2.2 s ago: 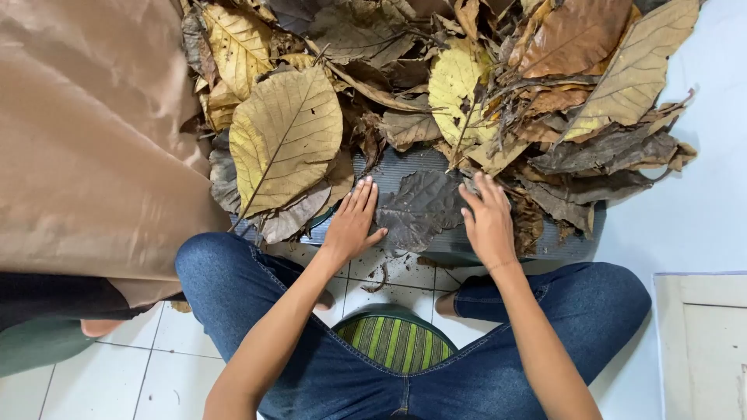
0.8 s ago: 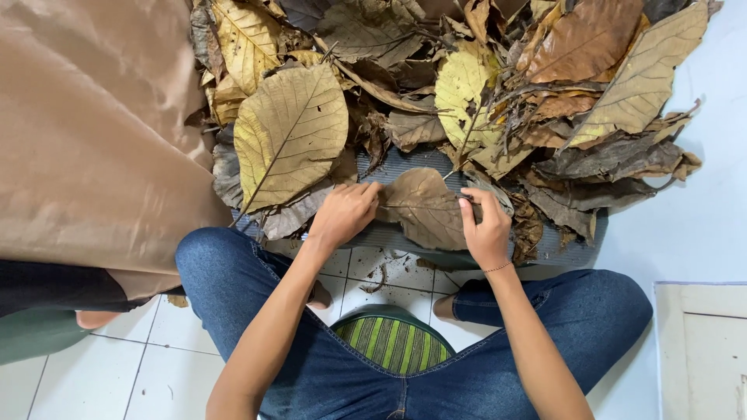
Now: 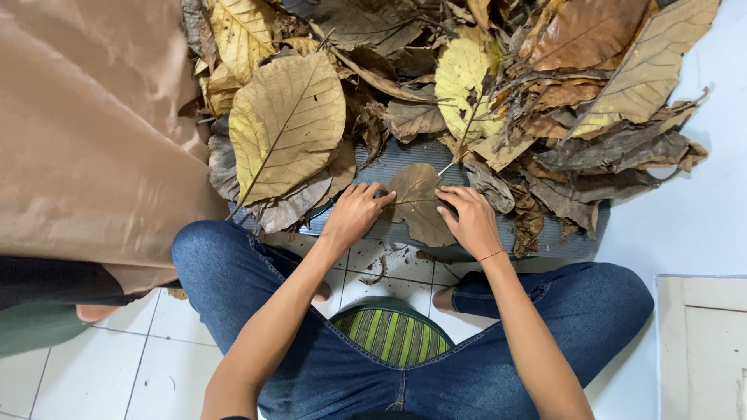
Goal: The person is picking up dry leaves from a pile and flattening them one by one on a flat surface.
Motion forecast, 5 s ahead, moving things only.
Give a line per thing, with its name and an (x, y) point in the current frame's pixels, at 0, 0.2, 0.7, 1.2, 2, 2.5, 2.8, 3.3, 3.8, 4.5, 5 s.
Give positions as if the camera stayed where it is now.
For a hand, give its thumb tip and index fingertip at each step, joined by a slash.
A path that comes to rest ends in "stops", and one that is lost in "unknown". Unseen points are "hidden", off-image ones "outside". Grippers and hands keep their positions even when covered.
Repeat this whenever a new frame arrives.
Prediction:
crumpled gray rag: (493, 189) (490, 187) (483, 183) (425, 207) (439, 211) hidden hidden hidden hidden hidden hidden
left hand: (380, 210)/(392, 193) (380, 208)/(392, 194) (386, 209)/(383, 192) (421, 233)/(413, 180) (436, 220)/(443, 205) (451, 209)/(454, 180) (429, 203)/(434, 180) (447, 211)/(451, 181) (429, 215)/(427, 184) (442, 219)/(444, 177) (430, 185)/(411, 159)
right hand: (441, 204)/(440, 195) (470, 188)/(473, 182) (499, 198)/(499, 186) (452, 212)/(445, 204) (454, 210)/(445, 185) (458, 211)/(450, 187) (454, 207)/(447, 181) (459, 207)/(449, 183) (455, 207)/(450, 182) (448, 213)/(449, 181) (449, 209)/(447, 180)

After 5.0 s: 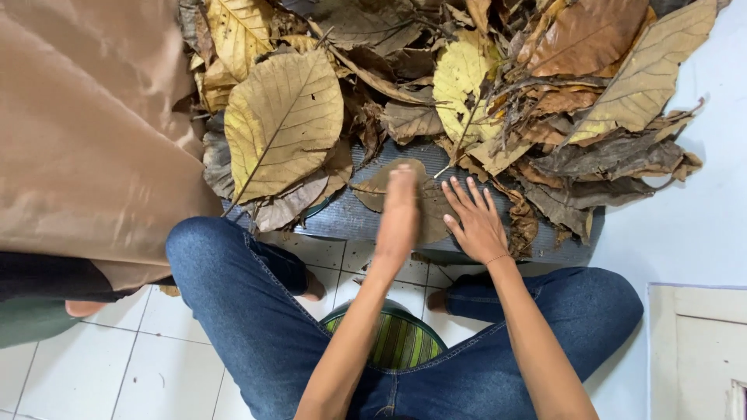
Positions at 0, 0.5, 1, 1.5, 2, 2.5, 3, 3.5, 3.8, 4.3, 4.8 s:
crumpled gray rag: hidden hidden hidden (407, 197) (398, 212) hidden hidden hidden hidden hidden hidden
left hand: (424, 189)/(406, 163) (374, 209)/(374, 176) (389, 209)/(402, 183) (440, 228)/(437, 196) (408, 213)/(394, 189) (435, 220)/(434, 199) (406, 206)/(401, 196) (401, 206)/(399, 204) (438, 208)/(435, 207) (389, 200)/(389, 194) (370, 198)/(370, 190)

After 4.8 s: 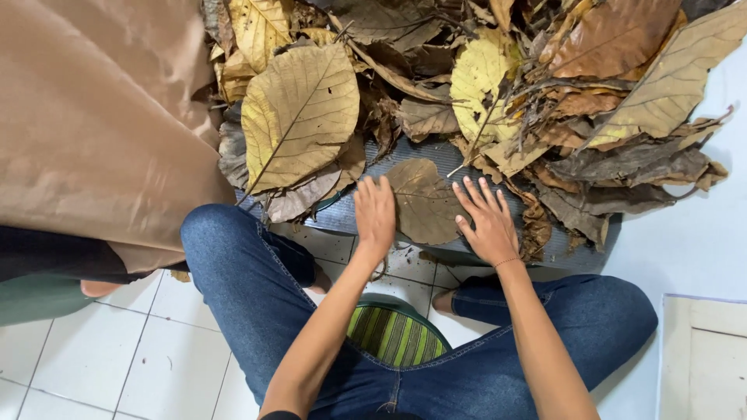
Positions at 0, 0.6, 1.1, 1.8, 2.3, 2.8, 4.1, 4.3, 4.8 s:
left hand: (382, 193)/(383, 185) (395, 167)/(394, 158) (411, 167)/(406, 161) (421, 167)/(418, 162) (409, 162)/(407, 153) (389, 171)/(393, 144) (389, 184)/(399, 150) (428, 194)/(436, 162) (393, 186)/(403, 154)

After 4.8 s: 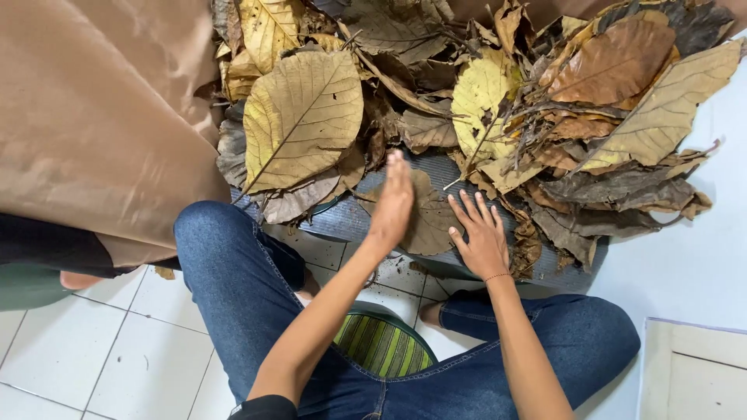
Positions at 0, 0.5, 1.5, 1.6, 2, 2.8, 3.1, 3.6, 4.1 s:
broad gray-brown dry leaf: (424, 213) (424, 213) (424, 213) (424, 213) (424, 213) (424, 213) (405, 215) (382, 210) (287, 113)
crumpled gray rag: hidden (393, 167) hidden hidden hidden (371, 164) stops
left hand: (391, 195)/(403, 164) (379, 183)/(386, 155) (413, 207)/(422, 182) (397, 204)/(410, 184) (373, 199)/(385, 180) (364, 212)/(359, 192) (365, 213)/(362, 193) (358, 213)/(348, 213) (282, 167)/(270, 161)
right hand: (450, 226)/(448, 196) (451, 225)/(451, 196) (450, 226)/(449, 196) (451, 225)/(449, 196) (452, 226)/(449, 197) (453, 227)/(456, 199) (454, 226)/(461, 208) (449, 211)/(454, 195) (360, 81)/(349, 80)

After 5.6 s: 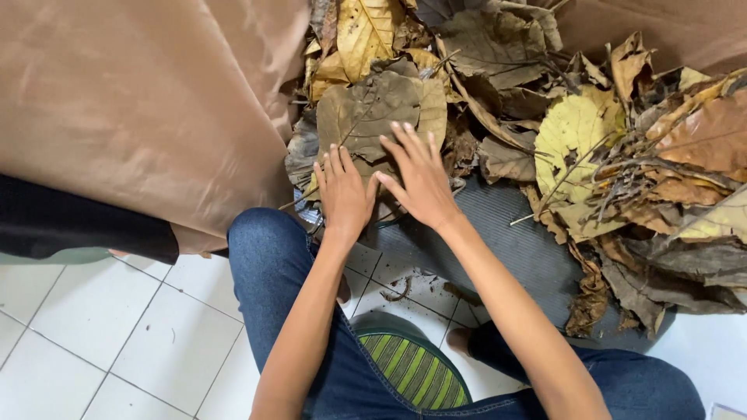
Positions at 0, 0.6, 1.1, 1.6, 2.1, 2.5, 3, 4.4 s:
glossy reddish-brown leaf: (711, 136) (711, 136) (711, 136) (711, 136) (717, 134) (686, 158) (517, 241) (480, 246)
left hand: (378, 176)/(344, 150) (433, 200)/(417, 166) (446, 210)/(443, 183) (464, 240)/(472, 224) (458, 245)/(466, 231) (457, 244)/(461, 231) (447, 239)/(450, 232) (431, 247)/(430, 246)
right hand: (374, 172)/(380, 138) (589, 213)/(590, 204) (646, 176)/(633, 196) (645, 166)/(644, 148) (645, 158)/(651, 157) (624, 168)/(619, 170) (456, 255)/(454, 258) (521, 258)/(523, 243)

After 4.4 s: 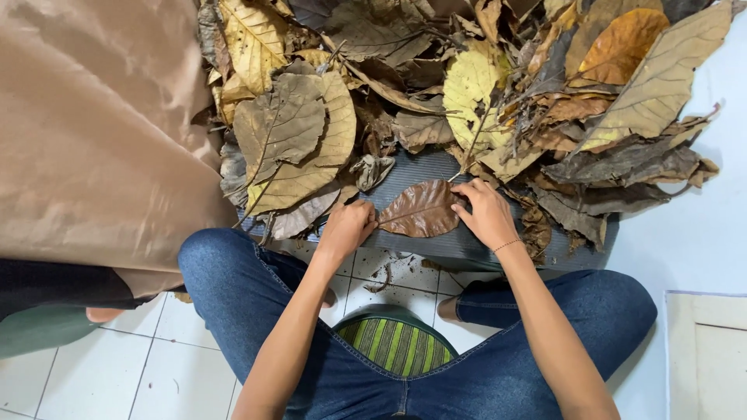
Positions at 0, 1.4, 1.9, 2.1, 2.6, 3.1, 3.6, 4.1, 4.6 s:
crumpled gray rag: (372, 170) (370, 176) (423, 183) (433, 207) (426, 211) (478, 190) stops
left hand: (371, 223)/(368, 222) (367, 228)/(360, 218) (378, 213)/(364, 191) (379, 214)/(366, 182) (381, 213)/(372, 182) stops
right hand: (456, 209)/(454, 195) (376, 180)/(374, 173) (430, 188)/(435, 185) (436, 208)/(435, 195) (393, 229)/(382, 211) (447, 195)/(443, 177) (442, 192)/(436, 178) (448, 195)/(438, 173) (454, 196)/(446, 173)

